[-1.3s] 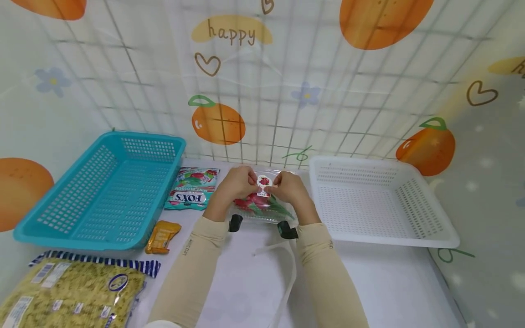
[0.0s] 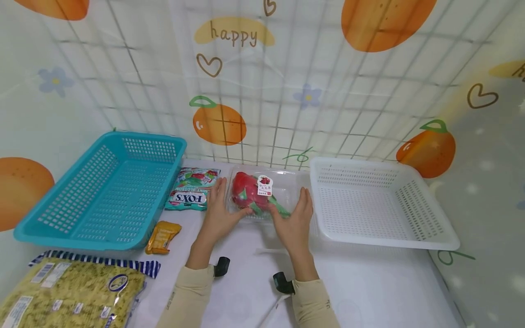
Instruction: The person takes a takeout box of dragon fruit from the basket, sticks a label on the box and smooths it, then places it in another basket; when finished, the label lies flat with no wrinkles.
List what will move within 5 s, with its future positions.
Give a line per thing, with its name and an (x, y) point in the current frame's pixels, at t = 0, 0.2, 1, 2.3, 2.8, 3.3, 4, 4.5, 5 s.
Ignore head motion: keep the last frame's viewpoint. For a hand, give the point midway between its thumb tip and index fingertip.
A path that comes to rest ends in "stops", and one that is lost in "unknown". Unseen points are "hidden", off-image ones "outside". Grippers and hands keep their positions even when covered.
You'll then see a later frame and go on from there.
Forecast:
left hand: (237, 192) (237, 195) (235, 192) (232, 189) (231, 188) (232, 186) (231, 187) (229, 188) (226, 182)
right hand: (284, 195) (289, 196) (294, 197) (297, 197) stops

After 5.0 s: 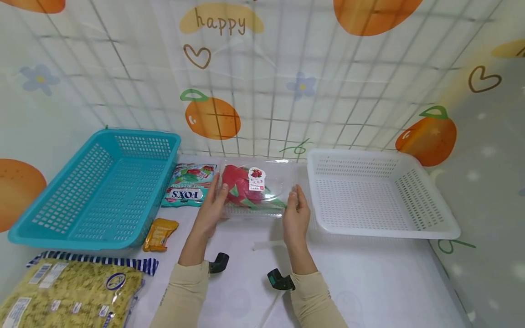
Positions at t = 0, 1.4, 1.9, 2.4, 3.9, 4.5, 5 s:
clear plastic takeout box of dragon fruit with label: (256, 188) (240, 172) (232, 168) (219, 164) (156, 170) (138, 182) (127, 184)
left hand: (221, 178) (200, 156) (191, 152) (175, 151) (115, 184) (117, 206) (117, 215)
right hand: (294, 188) (278, 177) unknown

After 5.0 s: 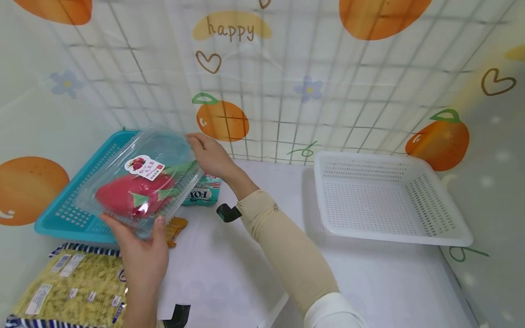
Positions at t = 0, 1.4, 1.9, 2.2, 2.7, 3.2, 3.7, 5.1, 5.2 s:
clear plastic takeout box of dragon fruit with label: (141, 181) (109, 184) (104, 183) (101, 181) (99, 181) (97, 181) (93, 180) (104, 177) (105, 176)
left hand: (131, 210) (108, 217) (102, 217) (99, 214) (97, 213) (93, 213) (92, 211) (97, 208) (99, 207)
right hand: (186, 137) (149, 131) (149, 143) (141, 134) (139, 135) (133, 135) (124, 136) (128, 141) (129, 141)

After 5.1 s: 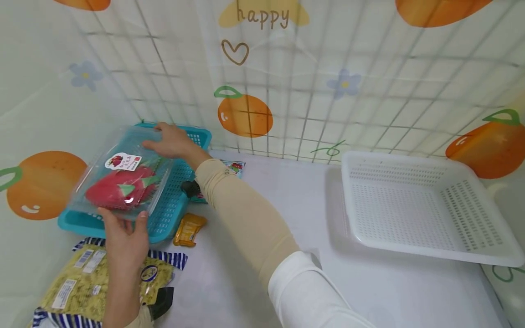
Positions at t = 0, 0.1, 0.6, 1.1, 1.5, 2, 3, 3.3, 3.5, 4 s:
clear plastic takeout box of dragon fruit with label: (124, 174) (124, 173) (132, 176) (134, 177) (136, 178) stops
left hand: (117, 207) (119, 206) (126, 207) (128, 207) (134, 206) (136, 209) (140, 212) stops
right hand: (147, 136) (149, 136) (156, 141) (157, 143) (160, 148) (158, 151) (160, 156) stops

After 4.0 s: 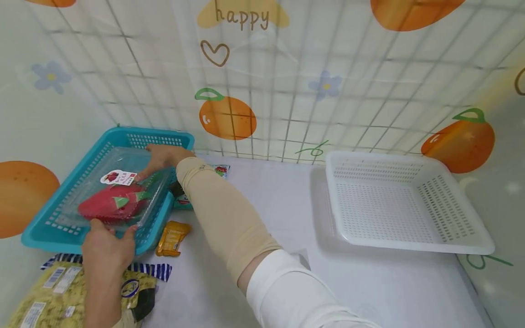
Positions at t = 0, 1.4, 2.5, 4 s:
left hand: (118, 225) (120, 223) (123, 225) (114, 215)

